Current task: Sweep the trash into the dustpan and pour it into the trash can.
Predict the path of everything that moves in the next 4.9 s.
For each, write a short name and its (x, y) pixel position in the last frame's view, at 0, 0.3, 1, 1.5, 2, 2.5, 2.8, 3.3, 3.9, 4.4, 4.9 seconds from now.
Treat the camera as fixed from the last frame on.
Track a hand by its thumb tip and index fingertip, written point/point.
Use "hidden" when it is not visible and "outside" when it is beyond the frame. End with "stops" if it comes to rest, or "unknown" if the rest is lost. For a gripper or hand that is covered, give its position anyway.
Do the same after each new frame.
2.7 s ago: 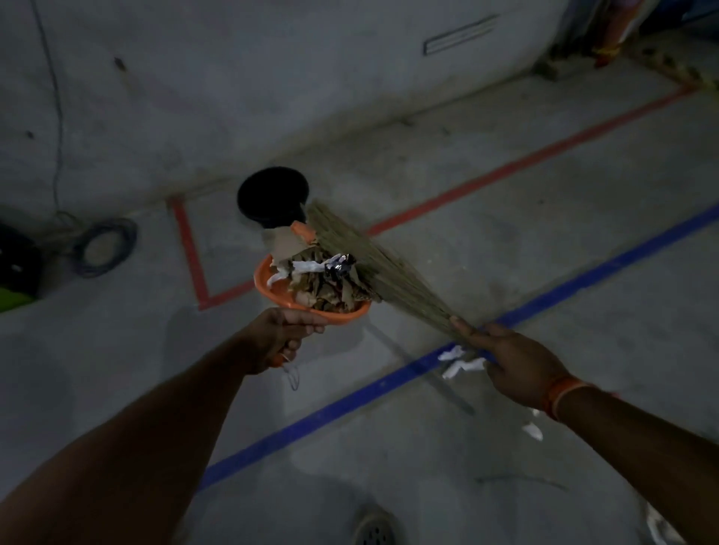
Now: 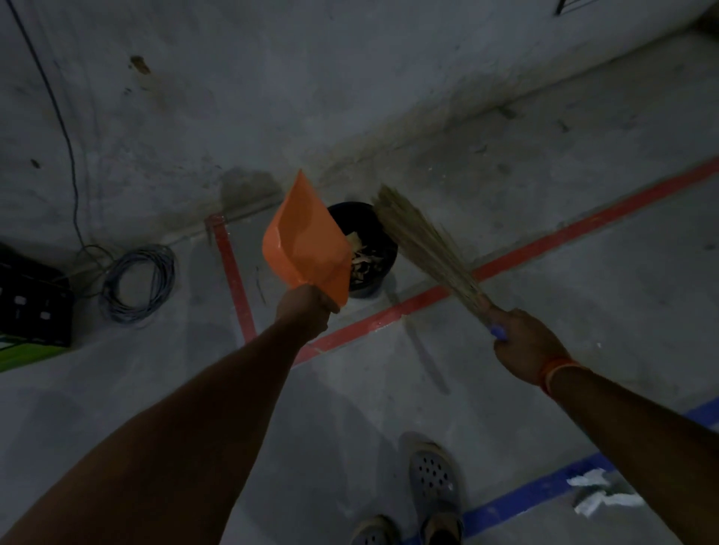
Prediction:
orange dustpan: (308, 245) (288, 233) (164, 241) (136, 262) (131, 269) (107, 312) (127, 382) (141, 473) (157, 479) outside outside
grass broom with blue and grey handle: (485, 315) (456, 289) (301, 217) (254, 203) (245, 229) (258, 281) (289, 349) (282, 413) (274, 350) (359, 496) outside
left hand: (318, 307)/(335, 312) (296, 305)/(316, 304) (180, 304)/(200, 297) (140, 314)/(155, 313) (135, 321)/(150, 317) (126, 373)/(145, 363) (156, 458)/(179, 442) outside outside outside outside
right hand: (496, 339)/(482, 288) (459, 309)/(447, 262) (297, 229)/(299, 210) (238, 229)/(262, 203) (247, 259)/(247, 250) (263, 309)/(274, 294) (307, 388)/(306, 368) (307, 479)/(304, 413) (315, 408)/(308, 391) outside outside

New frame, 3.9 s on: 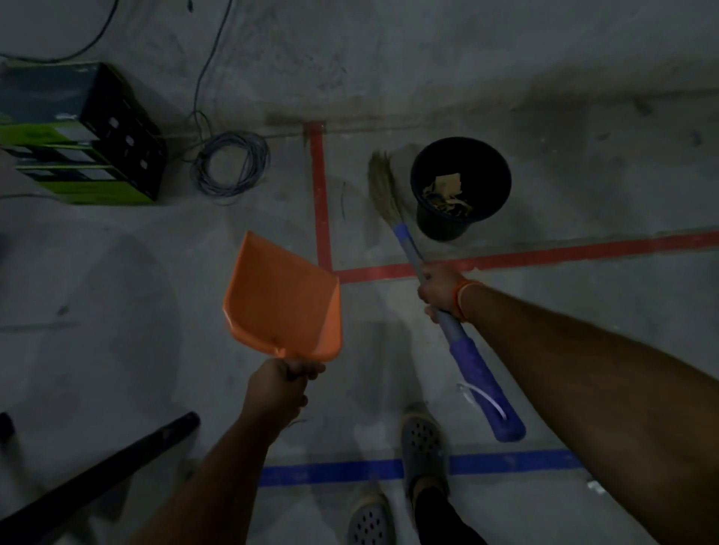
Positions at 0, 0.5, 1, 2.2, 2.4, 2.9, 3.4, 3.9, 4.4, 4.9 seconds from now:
orange dustpan: (283, 301) (332, 366) (459, 528) outside outside outside outside outside outside outside
grass broom with blue and grey handle: (401, 233) (461, 371) outside outside outside outside outside outside outside outside
left hand: (295, 376)/(318, 372) (335, 451)/(358, 454) outside outside outside outside outside outside outside outside
right hand: (427, 294)/(417, 281) (491, 482)/(478, 434) outside outside outside outside outside outside outside outside

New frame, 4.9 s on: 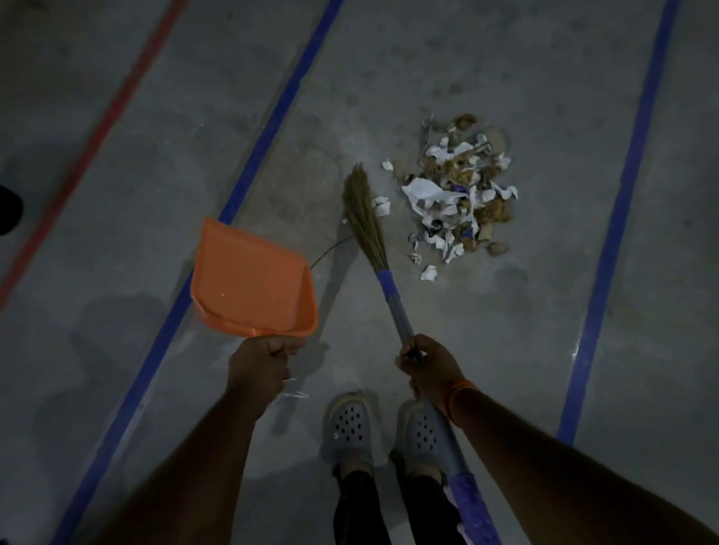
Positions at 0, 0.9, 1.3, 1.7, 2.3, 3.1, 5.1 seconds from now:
orange dustpan: (253, 283) (255, 269) (273, 270) (290, 255) (359, 226) (467, 254) (537, 289)
grass broom with blue and grey handle: (386, 281) (383, 323) (413, 312) (458, 295) (570, 242) (660, 215) (617, 226)
left hand: (278, 351)/(301, 342) (281, 340)/(305, 329) (295, 341)/(318, 332) (309, 330)/(332, 322) (367, 303)/(388, 298) (492, 321)/(511, 312) (566, 332)/(512, 321)
right hand: (403, 365)/(405, 360) (425, 415)/(409, 407) (458, 397)/(446, 393) (498, 397)/(491, 394) (619, 351)/(598, 313) (697, 289)/(683, 257) (627, 242)/(609, 228)

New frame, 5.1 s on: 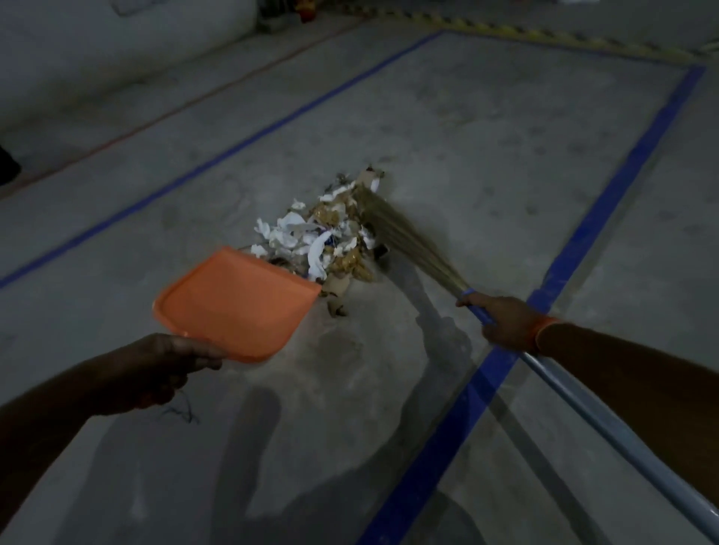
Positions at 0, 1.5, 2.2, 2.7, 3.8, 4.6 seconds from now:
orange dustpan: (236, 306) (173, 405) (208, 374) (211, 370) (188, 445) (189, 430)
grass broom with blue and grey handle: (472, 299) (474, 373) (436, 358) (411, 388) (476, 424) (424, 461)
heap of white paper and cardboard scraps: (322, 238) (292, 277) (283, 283) (244, 334) (233, 393) (226, 385)
left hand: (196, 368)/(213, 361) (121, 457)/(134, 458) (163, 424)/(183, 423) (183, 413)/(204, 402) (126, 529)/(148, 522) (156, 492)/(176, 483)
right hand: (487, 329)/(462, 302) (501, 400)/(466, 348) (461, 377)/(428, 344) (437, 409)/(393, 373) (515, 456)/(468, 399) (462, 477)/(402, 433)

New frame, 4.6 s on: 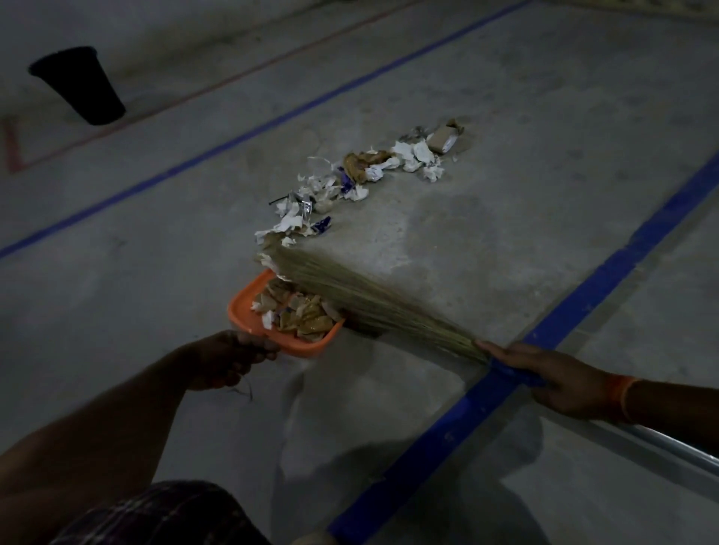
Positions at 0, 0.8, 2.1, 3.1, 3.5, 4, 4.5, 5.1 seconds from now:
orange dustpan: (286, 315) (239, 289) (246, 288) (248, 292) (225, 212) outside outside outside
grass broom with blue and grey handle: (501, 365) (445, 268) (408, 264) (393, 284) (392, 210) outside outside outside
heap of white paper and cardboard scraps: (295, 308) (243, 287) (250, 281) (250, 279) (234, 202) outside outside outside
left hand: (258, 358)/(274, 354) (215, 347)/(231, 338) (226, 336)/(240, 328) (233, 325)/(247, 318) (222, 251)/(238, 240) outside outside outside
right hand: (537, 384)/(483, 338) (468, 291)/(428, 243) (439, 274)/(391, 245) (404, 298)/(377, 268) (433, 224)/(378, 187) outside outside outside

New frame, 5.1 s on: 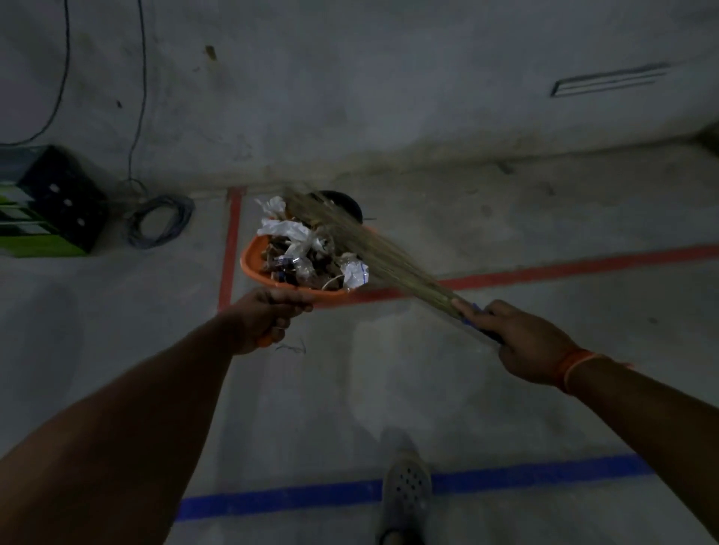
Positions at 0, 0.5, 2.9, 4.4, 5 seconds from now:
orange dustpan: (301, 266) (297, 213) (263, 172) (120, 207) (117, 222)
grass broom with blue and grey handle: (470, 317) (416, 236) (413, 224) (246, 224) (239, 257)
heap of white paper and cardboard scraps: (308, 253) (300, 223) (328, 231) stops
left hand: (295, 315)/(310, 308) (297, 247)/(308, 244) (272, 215)/(279, 219) (117, 247)/(131, 245) (113, 267)/(128, 264)
right hand: (507, 341)/(455, 300) (437, 249)/(404, 227) (422, 237)/(405, 213) (228, 233)/(249, 231) (233, 267)/(236, 261)

